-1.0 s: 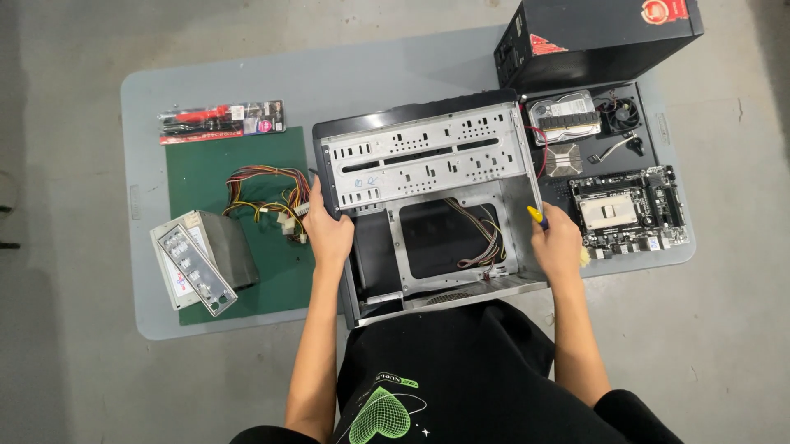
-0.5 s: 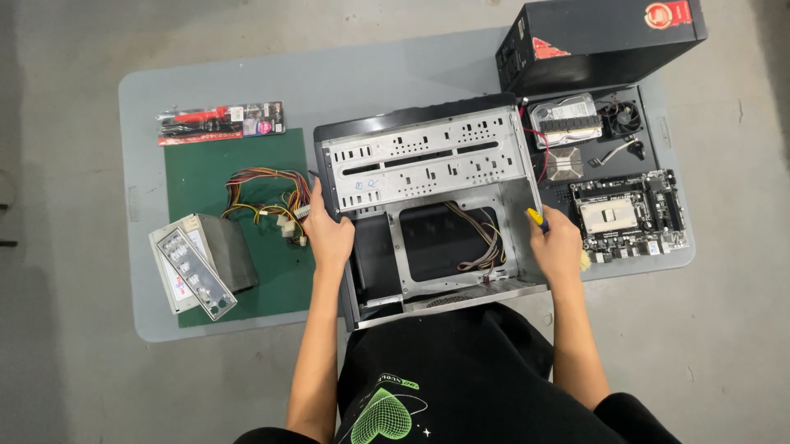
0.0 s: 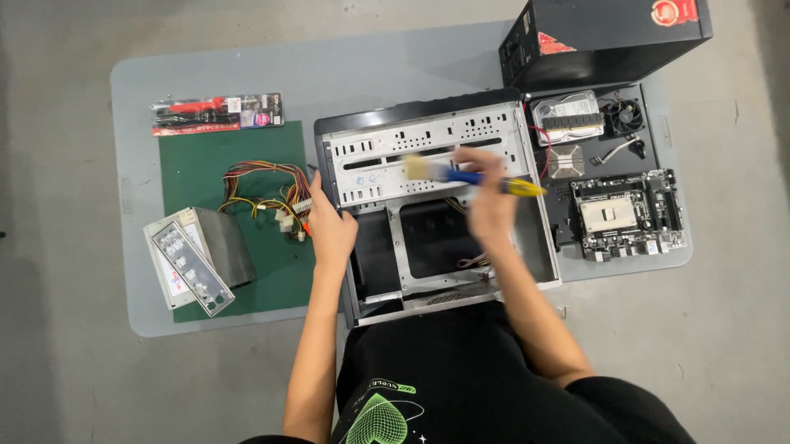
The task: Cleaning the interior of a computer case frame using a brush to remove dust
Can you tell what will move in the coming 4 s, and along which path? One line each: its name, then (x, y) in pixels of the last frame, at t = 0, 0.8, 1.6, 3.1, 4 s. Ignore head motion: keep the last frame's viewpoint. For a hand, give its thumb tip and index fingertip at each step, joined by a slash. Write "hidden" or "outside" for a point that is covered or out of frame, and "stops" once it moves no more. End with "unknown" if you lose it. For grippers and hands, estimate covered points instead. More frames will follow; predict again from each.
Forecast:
blue and yellow handled brush: (469, 178) (521, 158) (408, 148) (498, 129) (504, 142)
right hand: (504, 158)/(455, 155) (516, 143)/(526, 157) (395, 133)/(402, 154) (493, 115)/(500, 133) (501, 138)/(499, 137)

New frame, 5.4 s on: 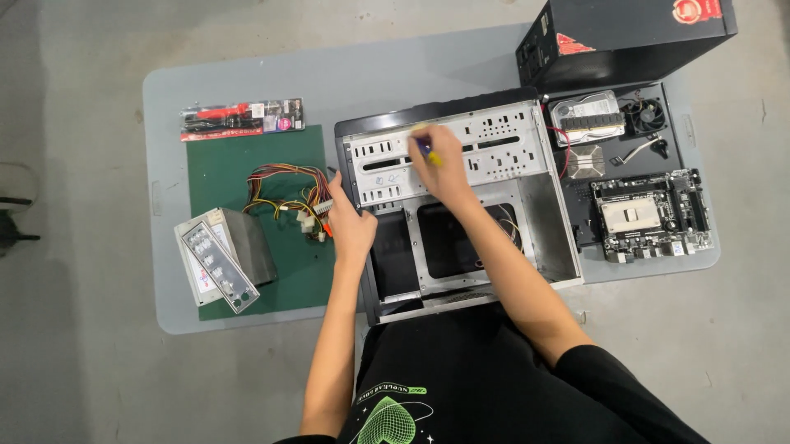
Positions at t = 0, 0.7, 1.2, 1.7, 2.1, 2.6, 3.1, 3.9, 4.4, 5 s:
blue and yellow handled brush: (426, 146) (522, 124) (407, 149) (376, 164) (379, 169) (391, 177) (409, 169) (472, 172) (489, 167) (417, 168)
left hand: (359, 215)/(336, 173) (362, 209)/(342, 165) (360, 212)/(340, 169) (369, 206)/(340, 170) stops
right hand: (412, 140)/(414, 136) (516, 116)/(521, 113) (402, 149)/(403, 134) (363, 177)/(362, 179) (360, 180)/(356, 187) (372, 182)/(373, 182) (406, 171)/(413, 175) (459, 169)/(457, 175) (487, 179)/(495, 153) (399, 159)/(394, 163)

